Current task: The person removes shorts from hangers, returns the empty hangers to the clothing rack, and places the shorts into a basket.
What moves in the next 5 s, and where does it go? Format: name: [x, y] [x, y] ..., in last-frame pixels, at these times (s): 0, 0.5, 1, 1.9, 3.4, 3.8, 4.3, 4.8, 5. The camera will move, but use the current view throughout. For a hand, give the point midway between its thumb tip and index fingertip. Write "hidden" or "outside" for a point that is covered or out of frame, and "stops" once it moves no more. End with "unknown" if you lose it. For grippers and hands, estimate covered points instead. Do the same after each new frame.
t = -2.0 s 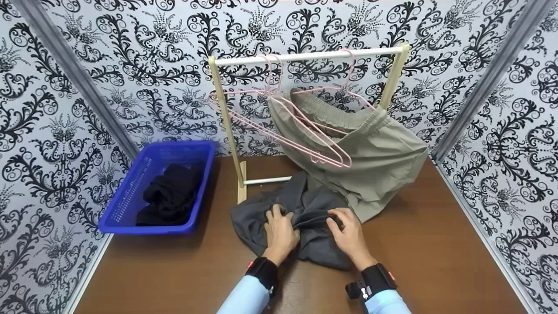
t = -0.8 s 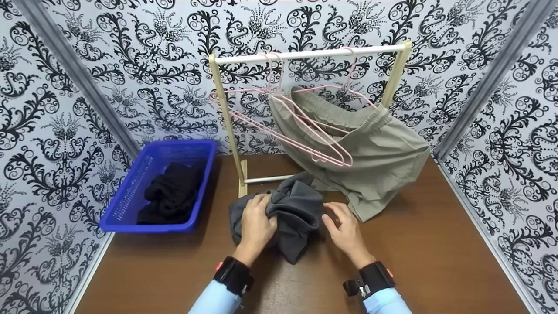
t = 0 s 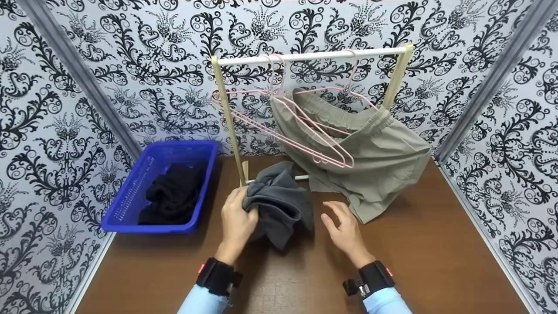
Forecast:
dark gray shorts: [276, 202] [260, 198] [242, 188] [200, 169] [171, 177] [180, 176] [181, 174] [177, 176] [176, 178]
left hand: [255, 198] [237, 190] [217, 179] [165, 164] [136, 176] [155, 179] [183, 181] [187, 188] [188, 192]

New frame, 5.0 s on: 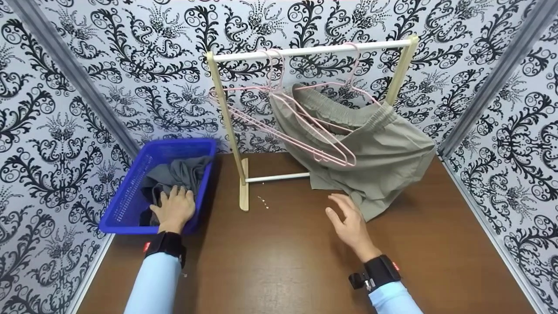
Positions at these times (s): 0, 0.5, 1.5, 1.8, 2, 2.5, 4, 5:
left hand: [187, 192] [189, 194] [213, 183] [229, 185] [239, 187] [255, 193] [283, 194] [301, 184]
right hand: [330, 205] [332, 207] [339, 202] [340, 201] [341, 201] [343, 202] [361, 197] [383, 169]

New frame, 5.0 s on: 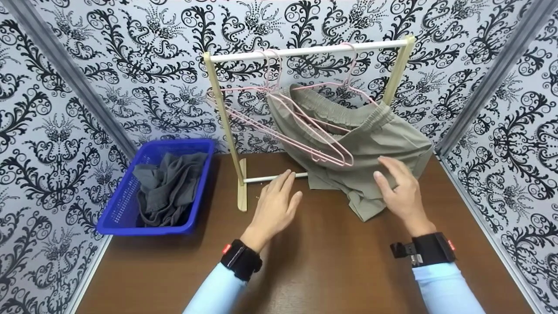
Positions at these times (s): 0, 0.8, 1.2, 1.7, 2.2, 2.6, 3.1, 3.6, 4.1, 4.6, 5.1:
olive green shorts: [368, 154] [368, 154] [368, 154] [367, 154] [366, 156] [366, 158] [369, 157] [371, 156] [369, 163] [366, 167] [364, 172]
pink plastic hanger: [344, 96] [344, 96] [344, 96] [343, 96] [342, 98] [343, 98] [346, 95] [353, 91] [354, 99] [354, 110] [352, 119]
left hand: [298, 184] [309, 179] unknown
right hand: [380, 169] [396, 141] [401, 132] [404, 131] [404, 136] [402, 140] [410, 136] [417, 133] [416, 143] [412, 154] [411, 162]

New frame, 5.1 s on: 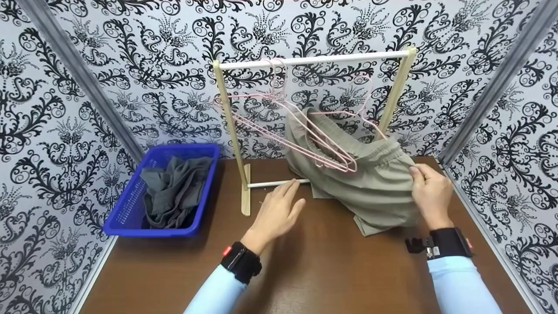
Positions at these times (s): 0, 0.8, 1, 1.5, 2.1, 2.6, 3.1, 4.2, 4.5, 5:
olive green shorts: [366, 178] [355, 194] [350, 197] [344, 205] [335, 211] [333, 216] [326, 219] [321, 219] stops
pink plastic hanger: [355, 126] [346, 151] [342, 156] [337, 166] [328, 181] [323, 191] [314, 199] [308, 201] stops
left hand: [303, 192] [297, 198] [296, 198] [292, 199] [284, 200] [277, 199] [271, 200] [260, 198] [260, 196] [260, 193]
right hand: [414, 169] [403, 193] [401, 198] [395, 207] [386, 218] [381, 225] [374, 230] [371, 228] [373, 226] [373, 223]

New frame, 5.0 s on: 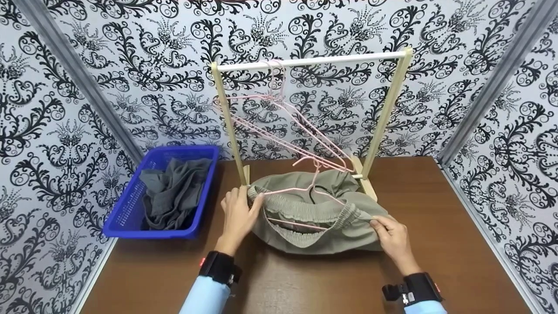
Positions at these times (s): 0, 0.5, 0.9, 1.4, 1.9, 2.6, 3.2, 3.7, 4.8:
pink plastic hanger: [308, 200] [311, 199] [315, 204] [317, 208] stops
left hand: [259, 194] [261, 195] [265, 197] [266, 202] [266, 201] [260, 199] [251, 198] [241, 197] [231, 200]
right hand: [372, 223] [374, 223] [374, 231] [375, 243] [374, 245] stops

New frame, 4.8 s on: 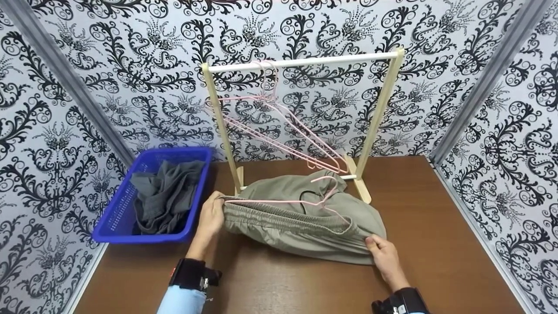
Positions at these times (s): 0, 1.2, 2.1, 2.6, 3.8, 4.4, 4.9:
left hand: [224, 203] [234, 206] [243, 213] [244, 213] [258, 210] [258, 214] [274, 203]

